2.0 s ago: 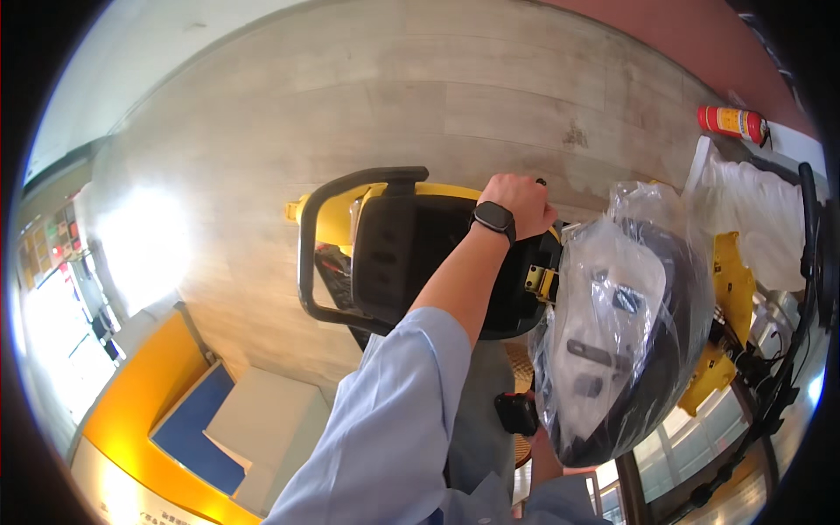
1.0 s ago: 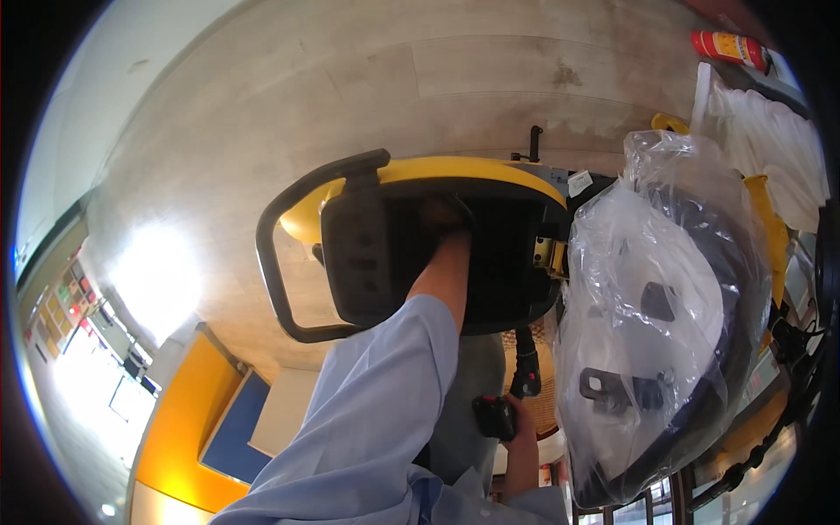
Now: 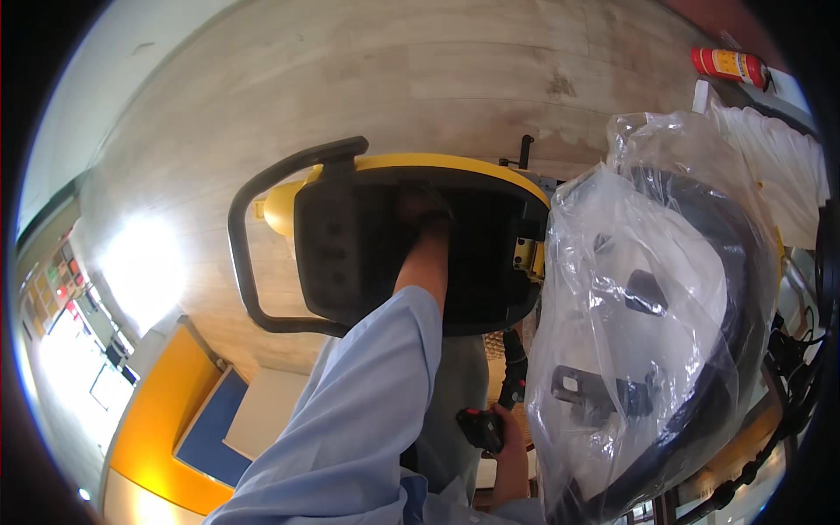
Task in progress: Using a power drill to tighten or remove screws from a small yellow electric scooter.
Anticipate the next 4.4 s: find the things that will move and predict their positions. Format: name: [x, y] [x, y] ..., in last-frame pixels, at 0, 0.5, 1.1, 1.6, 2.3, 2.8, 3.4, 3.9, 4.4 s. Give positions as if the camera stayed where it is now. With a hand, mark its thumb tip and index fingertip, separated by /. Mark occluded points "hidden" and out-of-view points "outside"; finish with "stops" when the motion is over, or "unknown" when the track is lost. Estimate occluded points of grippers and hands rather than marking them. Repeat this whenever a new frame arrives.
black and red cordless drill: [505, 400] [501, 417] [541, 400] [528, 415] [546, 405] [548, 359] [523, 307] [513, 305] [514, 315]
left hand: [436, 191]/[426, 194] [428, 181]/[417, 180] [408, 261]/[405, 250] [373, 271]/[374, 267] [361, 274]/[361, 268] [359, 263]/[360, 254] [349, 265]/[351, 258] [335, 216]/[333, 209] [339, 241]/[340, 230]
right hand: [502, 410]/[498, 411] [506, 404]/[501, 405] [527, 419]/[524, 414] [501, 459]/[523, 440] [529, 449]/[544, 429] [539, 395]/[542, 373] [521, 347]/[518, 332] [513, 338]/[512, 325] [509, 353]/[508, 346]

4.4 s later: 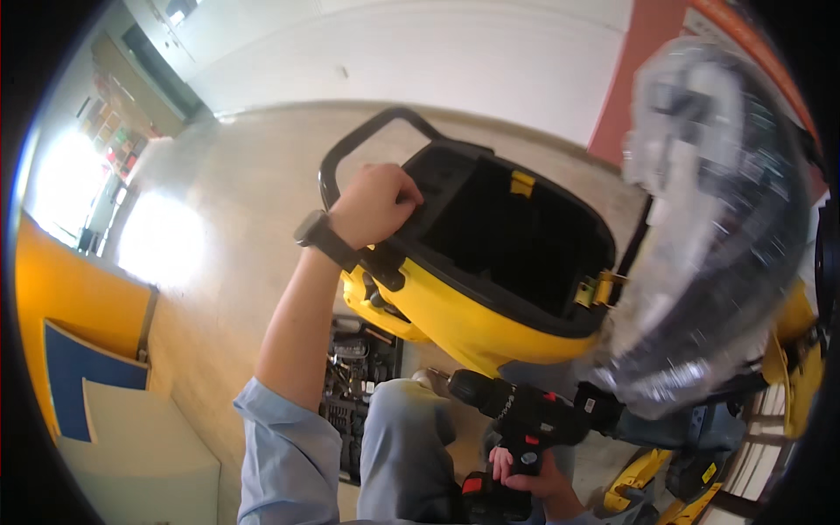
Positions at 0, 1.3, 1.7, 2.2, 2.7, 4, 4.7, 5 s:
black and red cordless drill: [530, 423] [553, 291] [551, 279] [525, 288] [515, 293] [511, 304] [522, 281] [520, 291]
left hand: [415, 203]/[419, 200] [443, 298]/[445, 259] [435, 295]/[441, 249] [427, 302]/[432, 258] [410, 304]/[425, 268] [421, 260]/[405, 245] [421, 263]/[426, 239] [419, 265]/[435, 240]
right hand: [505, 478]/[506, 469] [527, 340]/[535, 316] [518, 313]/[534, 302] [486, 314]/[502, 311] [488, 331]/[490, 309] [494, 348]/[498, 313] [505, 311]/[506, 299] [504, 319]/[505, 309]

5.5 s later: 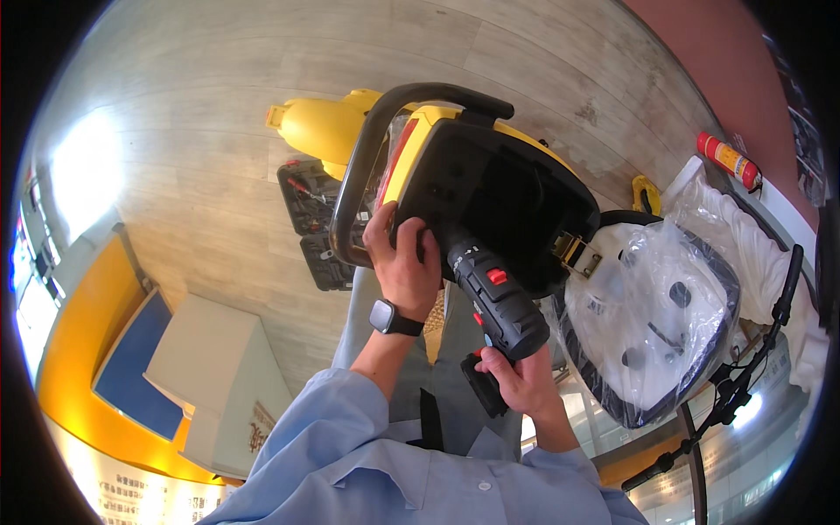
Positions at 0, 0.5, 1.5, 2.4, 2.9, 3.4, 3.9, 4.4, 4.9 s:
black and red cordless drill: [497, 303] [535, 314] [529, 353] [531, 336] [533, 332] [534, 328] [521, 320] [509, 308] [503, 303]
left hand: [423, 235]/[425, 217] [432, 223]/[426, 211] [416, 206]/[413, 199] [419, 212]/[416, 200] [417, 215]/[420, 213] [407, 210]/[409, 209] [430, 263]/[436, 254] [426, 268]/[426, 242] [410, 275]/[412, 241]
right hand: [487, 353]/[490, 313] [516, 362]/[520, 325] [513, 390]/[514, 363] [513, 378]/[516, 348] [513, 373]/[514, 345] [513, 370]/[514, 342] [504, 366]/[504, 331] [495, 353]/[492, 322] [491, 351]/[492, 315]

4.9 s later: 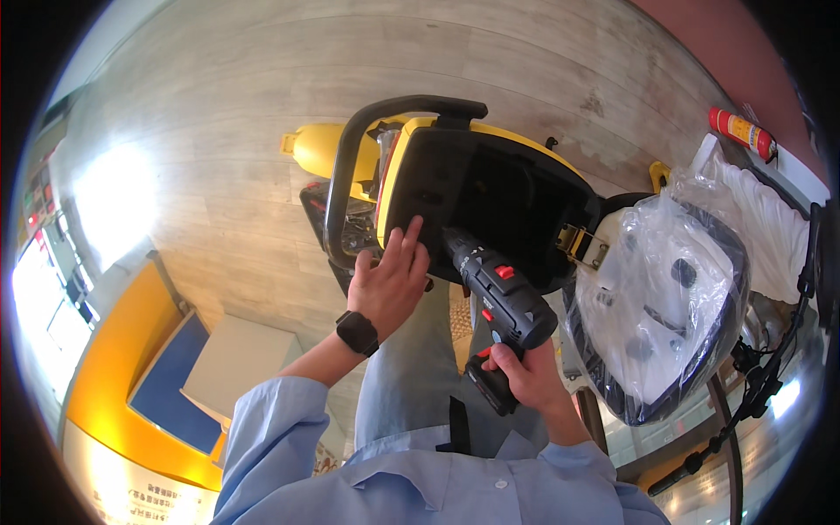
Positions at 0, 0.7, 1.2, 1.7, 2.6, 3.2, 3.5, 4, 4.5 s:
black and red cordless drill: [505, 301] [511, 301] [515, 300] [512, 301] [512, 298] [511, 300] [511, 308] [524, 307] [502, 292]
left hand: [416, 279]/[414, 247] [414, 278]/[418, 226] [406, 275]/[416, 229] [406, 272]/[415, 229] [402, 263]/[417, 221] [400, 267]/[411, 232] [410, 267]/[417, 241] [427, 259]/[427, 223] [418, 254]/[416, 226]
right hand: [495, 349]/[495, 314] [498, 345]/[494, 329] [504, 343]/[499, 323] [499, 348]/[504, 310] [499, 344]/[499, 317] [497, 347]/[498, 315] [499, 353]/[500, 317] [510, 351]/[513, 313] [493, 336]/[486, 316]

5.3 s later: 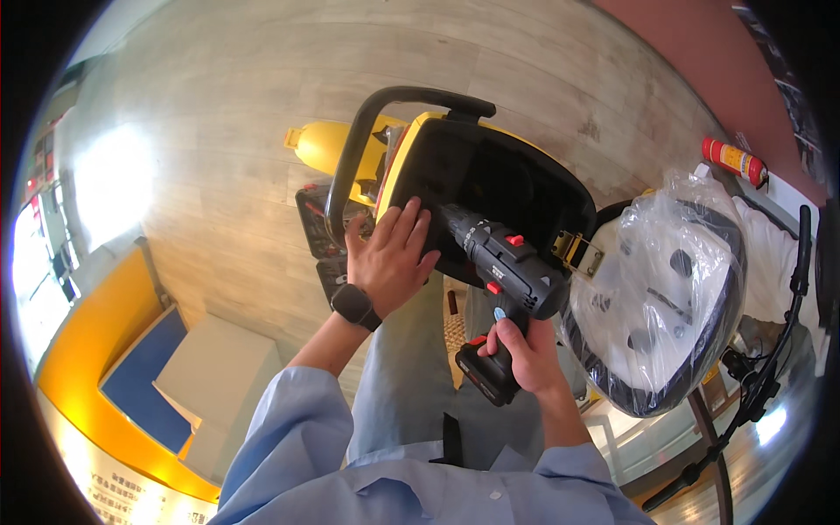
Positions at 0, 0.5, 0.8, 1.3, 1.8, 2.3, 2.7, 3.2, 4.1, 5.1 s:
black and red cordless drill: [513, 276] [521, 275] [522, 280] [455, 278] [482, 262] [512, 254] [518, 254] [520, 260] [505, 262] [493, 261]
left hand: [429, 254]/[426, 210] [429, 259]/[423, 218] [429, 244]/[428, 214] [404, 235]/[407, 217] [409, 229]/[406, 209] [417, 222]/[413, 209] [430, 222]/[429, 210] [429, 222]/[428, 214] [424, 224]/[423, 213] [423, 227]/[421, 218]
right hand: [497, 321]/[497, 283] [505, 321]/[507, 285] [502, 327]/[505, 293] [455, 323]/[476, 298] [472, 308]/[477, 287] [508, 307]/[506, 305] [512, 304]/[506, 298] [517, 304]/[511, 308] [498, 313]/[496, 300] [479, 314]/[484, 303]

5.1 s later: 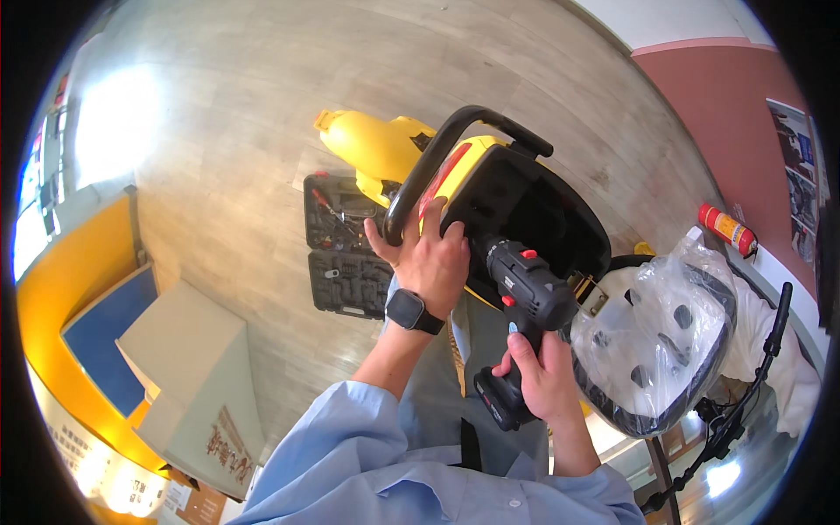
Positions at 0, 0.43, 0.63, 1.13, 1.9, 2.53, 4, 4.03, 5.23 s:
black and red cordless drill: [528, 290] [515, 295] [518, 295] [533, 294] [572, 347] [582, 399] [529, 364] [528, 360] [548, 302]
small black screw: hidden hidden hidden hidden [468, 252] [490, 279] [487, 267] [486, 264] [492, 251]
left hand: [459, 244]/[459, 235] [456, 243]/[459, 233] [456, 245]/[460, 233] [454, 246]/[459, 234] [456, 255]/[458, 245] [478, 279]/[492, 267] [475, 265]/[489, 263] [476, 263]/[489, 259] [485, 254]/[492, 246]
right hand: [511, 336]/[510, 326] [502, 340]/[507, 323] [508, 339]/[512, 323] [524, 339]/[520, 312] [551, 393]/[537, 365] [542, 446]/[543, 439] [516, 418]/[531, 388] [516, 415]/[530, 385] [544, 350]/[556, 325]

